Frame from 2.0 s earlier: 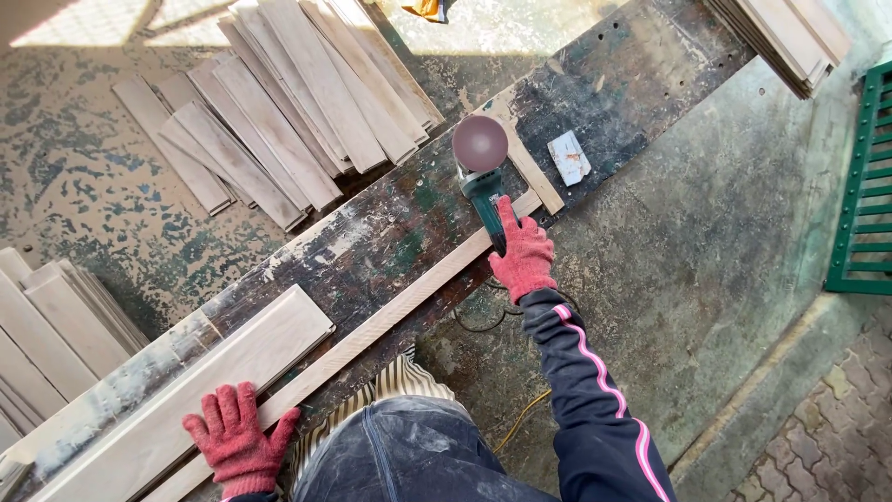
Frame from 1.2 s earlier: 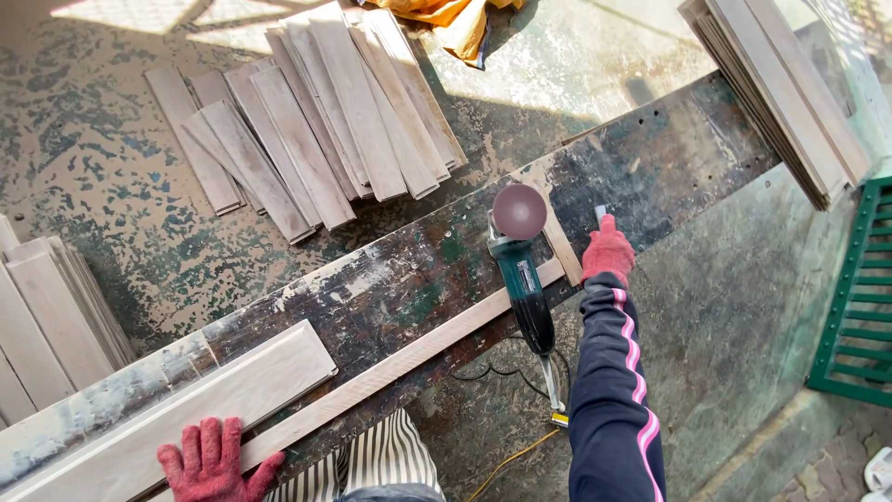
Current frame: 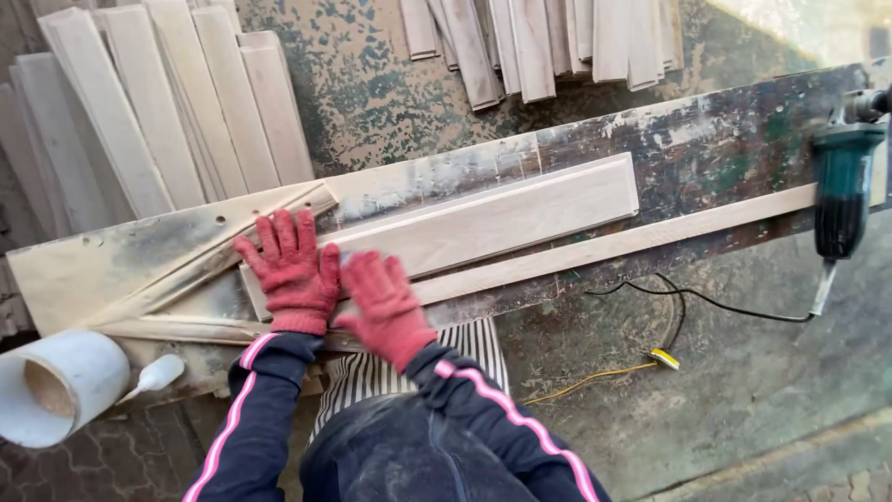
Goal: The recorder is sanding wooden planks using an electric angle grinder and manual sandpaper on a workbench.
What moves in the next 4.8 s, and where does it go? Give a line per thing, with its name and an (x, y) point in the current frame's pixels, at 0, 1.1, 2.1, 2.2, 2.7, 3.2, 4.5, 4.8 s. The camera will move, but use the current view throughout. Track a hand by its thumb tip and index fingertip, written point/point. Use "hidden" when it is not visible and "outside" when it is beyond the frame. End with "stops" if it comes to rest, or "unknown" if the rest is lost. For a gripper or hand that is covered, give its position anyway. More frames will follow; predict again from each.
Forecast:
small grey-white sandpaper piece: hidden (443, 247) (548, 200) (527, 210) (505, 214) (490, 217) (523, 236) (393, 261)
left hand: (337, 246)/(308, 209) (317, 254)/(295, 221) (318, 262)/(294, 230) (316, 263)/(294, 230) (318, 261)/(295, 230) (317, 261)/(291, 228) (307, 260)/(283, 227) (315, 261)/(288, 229)
right hand: (335, 323)/(343, 265) (444, 277)/(446, 240) (541, 225)/(549, 202) (503, 223)/(514, 205) (477, 231)/(486, 210) (479, 225)/(492, 205) (508, 261)/(509, 245) (371, 307)/(373, 281)

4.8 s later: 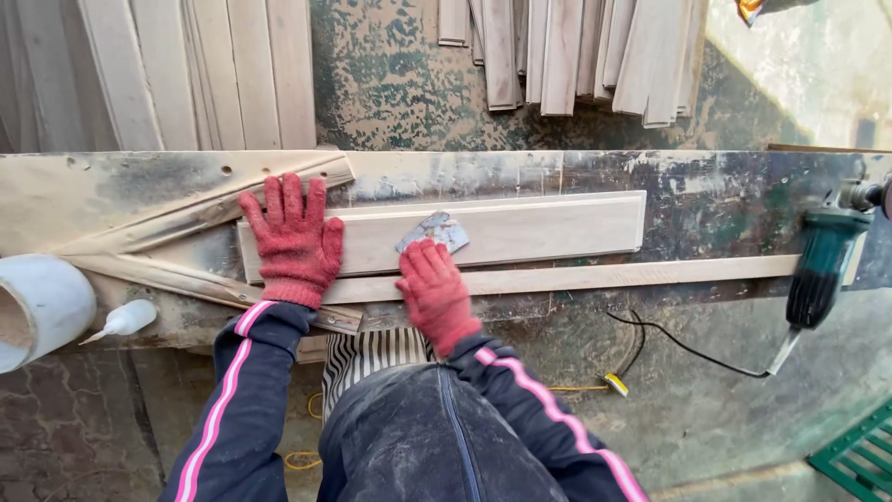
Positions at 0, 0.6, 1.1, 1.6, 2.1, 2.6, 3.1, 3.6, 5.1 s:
small grey-white sandpaper piece: (435, 236) (439, 243) (439, 257) (435, 256) (480, 247) (504, 237) (583, 217) (623, 202) (613, 223)
left hand: (341, 219)/(320, 180) (338, 217)/(317, 180) (338, 216)/(317, 180) (339, 218)/(318, 179) (336, 218)/(315, 180) (336, 219)/(315, 181) (336, 218)/(314, 178) (331, 218)/(311, 176) (326, 215)/(303, 172)
right hand: (395, 279)/(399, 252) (407, 293)/(403, 260) (443, 283)/(437, 245) (450, 263)/(434, 245) (490, 260)/(482, 242) (499, 254)/(501, 239) (563, 226)/(575, 219) (609, 213)/(615, 223) (586, 238)/(621, 216)

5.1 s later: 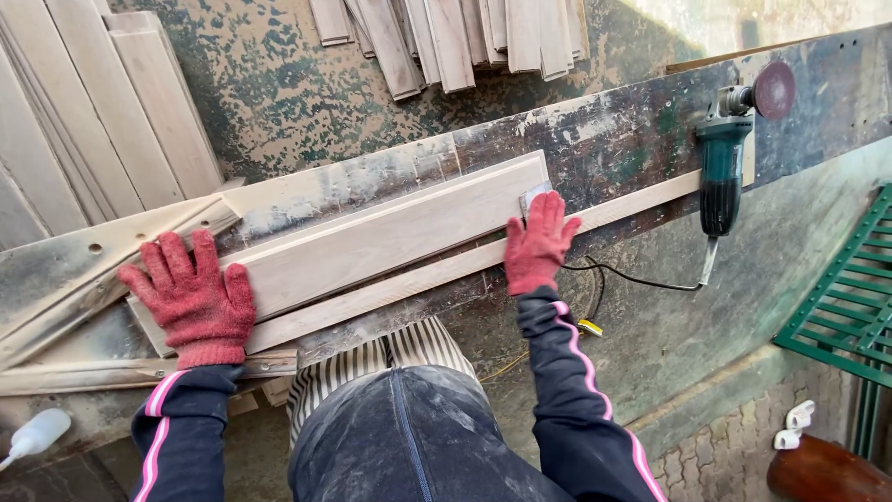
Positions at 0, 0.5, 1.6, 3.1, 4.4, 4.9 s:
small grey-white sandpaper piece: (537, 201) (495, 215) (372, 270) (291, 266) (506, 203) (344, 255)
right hand: (513, 222)/(544, 191) (455, 246)/(492, 210) (372, 302)/(370, 264) (289, 313)/(286, 262) (478, 220)/(517, 195) (334, 289)/(340, 241)

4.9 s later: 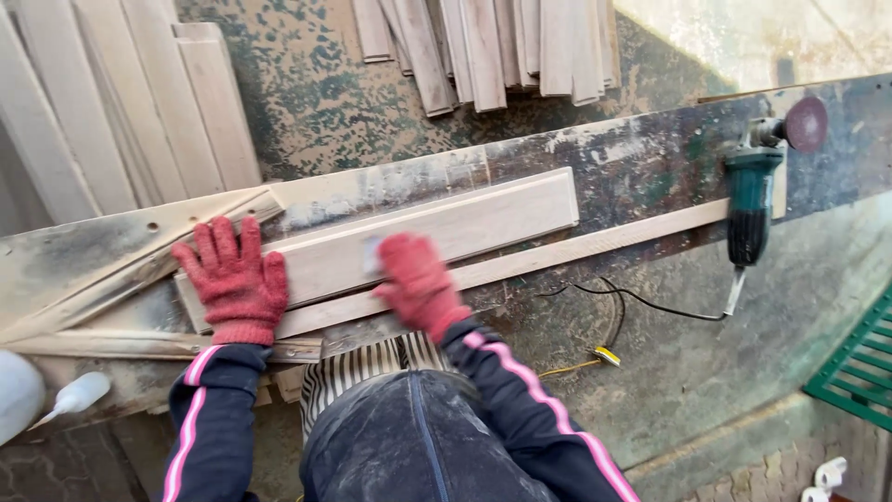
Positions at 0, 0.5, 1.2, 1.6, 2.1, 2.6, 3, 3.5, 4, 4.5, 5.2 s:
small grey-white sandpaper piece: (376, 255) (321, 265) (255, 343) (404, 311) (304, 342) (244, 352) (404, 305) (254, 300) (228, 324) (404, 281) (484, 227)
left hand: (280, 256)/(252, 218) (262, 264)/(225, 239) (230, 353)/(203, 337) (237, 359)/(211, 336) (235, 355)/(212, 332) (240, 354)/(219, 329) (247, 354)/(223, 329) (242, 356)/(218, 331) (245, 352)/(219, 330) (232, 354)/(212, 327) (231, 351)/(209, 321)
right hand: (364, 287)/(374, 241) (323, 308)/(317, 267) (275, 381)/(253, 339) (420, 346)/(398, 312) (335, 376)/(302, 337) (276, 390)/(241, 349) (425, 342)/(401, 307) (280, 339)/(252, 295) (268, 380)/(231, 322) (416, 337)/(404, 279) (466, 270)/(481, 215)

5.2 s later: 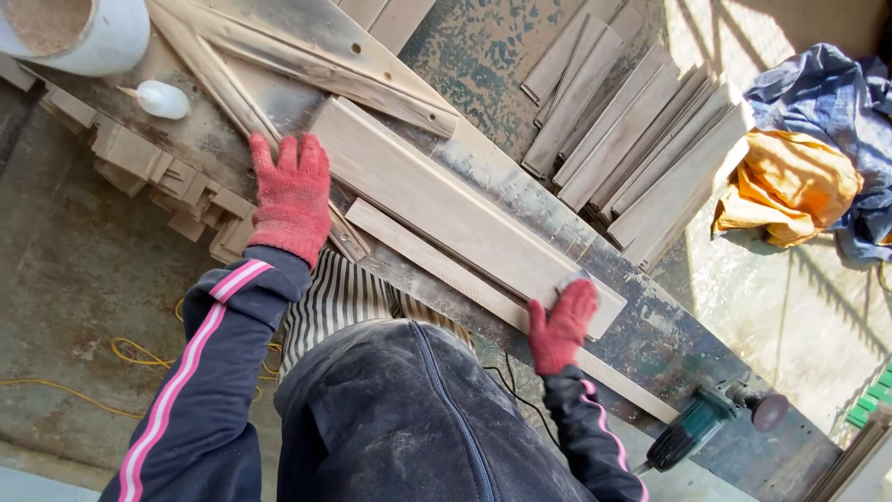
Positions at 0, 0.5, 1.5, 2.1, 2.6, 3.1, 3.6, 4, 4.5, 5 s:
small grey-white sandpaper piece: (571, 286) (547, 283) (453, 205) (439, 203) (548, 279) (633, 304) (580, 255) (537, 273) (544, 275) (558, 257)
right hand: (527, 303)/(575, 276) (509, 315)/(538, 278) (413, 257)/(430, 209) (397, 251)/(410, 207) (509, 304)/(525, 275) (601, 312)/(633, 296) (536, 272)/(571, 245) (489, 294)/(523, 264) (492, 293)/(520, 265) (510, 286)/(538, 254)

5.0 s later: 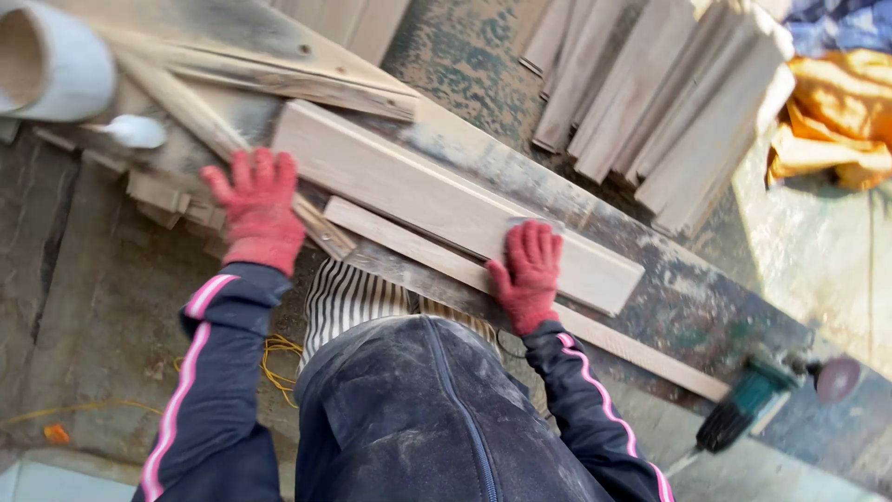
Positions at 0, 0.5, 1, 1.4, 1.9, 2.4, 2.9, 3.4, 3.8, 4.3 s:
small grey-white sandpaper piece: (528, 227) (273, 128) (298, 112) (329, 136) (434, 203) (302, 121) (400, 159) (423, 207) (325, 141) (314, 162)
left hand: (282, 210)/(281, 158) (283, 218)/(289, 177) (283, 222)/(288, 184) (284, 223)/(293, 185) (282, 221)/(290, 182) (286, 220)/(300, 183) (283, 218)/(302, 184) (278, 218)/(298, 185) (275, 212)/(297, 181) (289, 195)/(293, 173)
right hand: (483, 265)/(508, 228) (263, 178)/(262, 135) (273, 159)/(274, 119) (311, 181)/(318, 141) (411, 238)/(422, 206) (281, 172)/(287, 133) (365, 187)/(382, 153) (393, 236)/(405, 206) (301, 187)/(301, 157) (291, 207)/(289, 175)

